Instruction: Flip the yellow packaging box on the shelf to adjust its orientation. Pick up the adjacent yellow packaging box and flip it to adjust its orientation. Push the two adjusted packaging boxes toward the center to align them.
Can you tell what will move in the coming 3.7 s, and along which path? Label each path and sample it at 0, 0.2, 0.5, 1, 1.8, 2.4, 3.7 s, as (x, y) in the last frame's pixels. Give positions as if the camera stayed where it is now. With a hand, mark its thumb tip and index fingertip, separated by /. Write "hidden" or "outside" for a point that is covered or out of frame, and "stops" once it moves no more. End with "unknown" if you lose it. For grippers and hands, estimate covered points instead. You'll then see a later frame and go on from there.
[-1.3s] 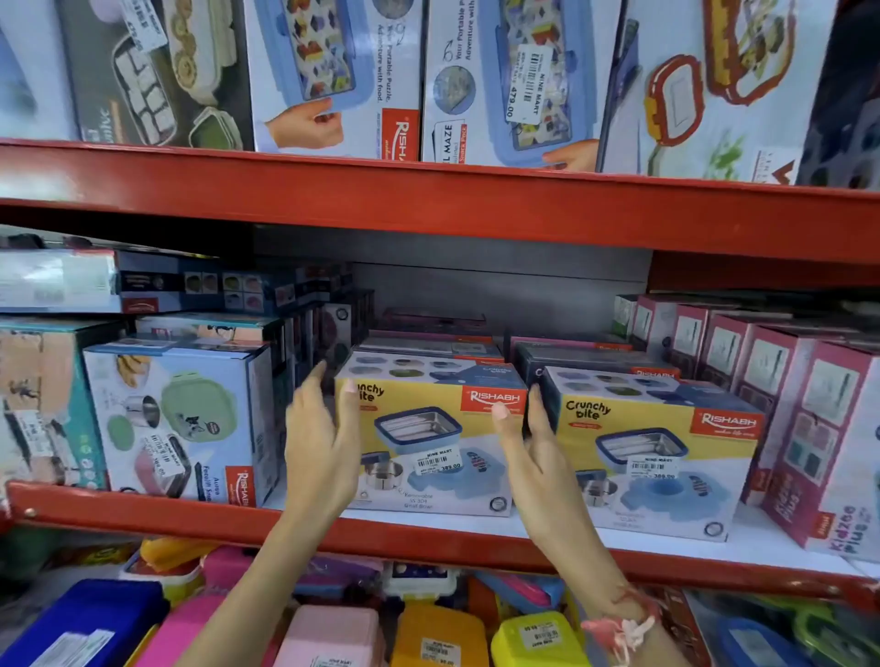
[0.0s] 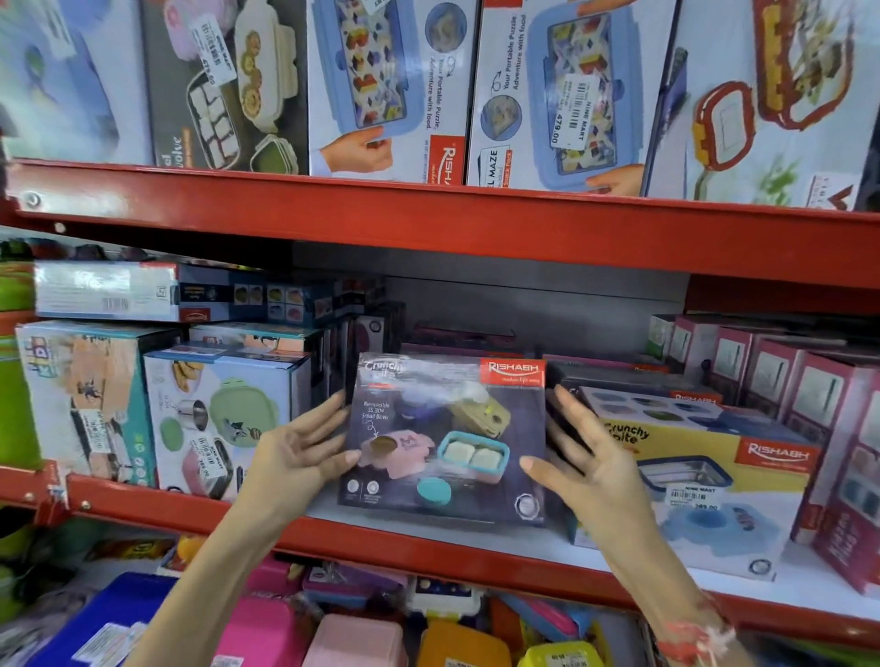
yellow and dark gray Crunchy Bite box: (445, 439) (443, 452) (449, 449) (460, 459) stops
yellow and dark gray Crunchy Bite box: (692, 481) (692, 481) (692, 481) (692, 481) (720, 473) (697, 457) (696, 485)
left hand: (353, 463)/(346, 393) (364, 478)/(356, 404) (365, 480)/(355, 409) (468, 487)/(477, 455) (553, 425)/(601, 478) (590, 480)/(574, 448) (318, 438)/(332, 403)
right hand: (527, 470)/(548, 392) (513, 488)/(541, 416) (508, 494)/(540, 426) (675, 512)/(679, 481) outside/(809, 458) (794, 490)/(790, 438) (566, 471)/(555, 421)

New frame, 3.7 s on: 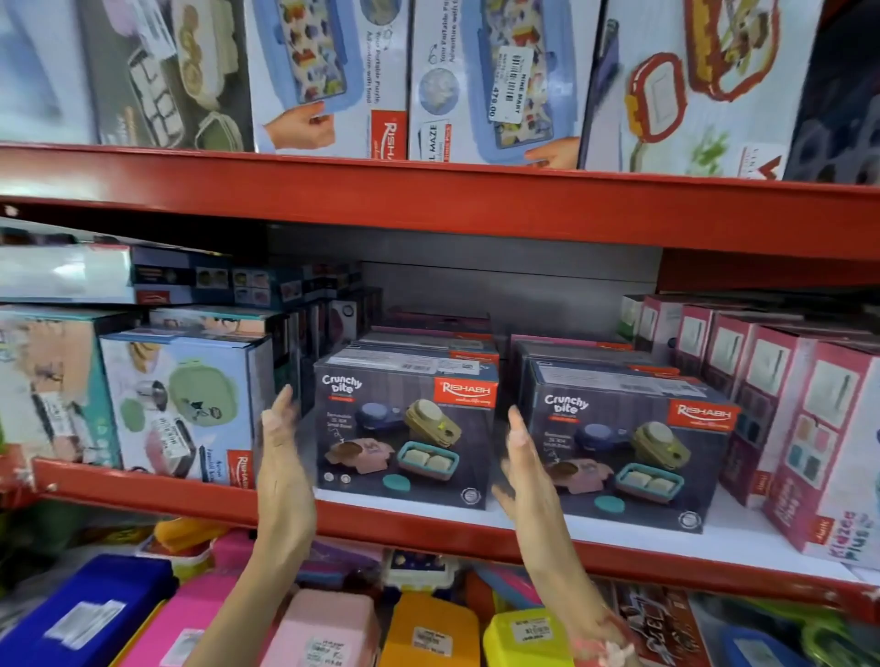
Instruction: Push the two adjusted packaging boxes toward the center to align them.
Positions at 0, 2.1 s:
yellow and dark gray Crunchy Bite box: (630, 448) (660, 475)
left hand: (270, 413)/(291, 381) (561, 492)/(550, 440)
right hand: (505, 438)/(505, 393) (765, 496)/(763, 441)

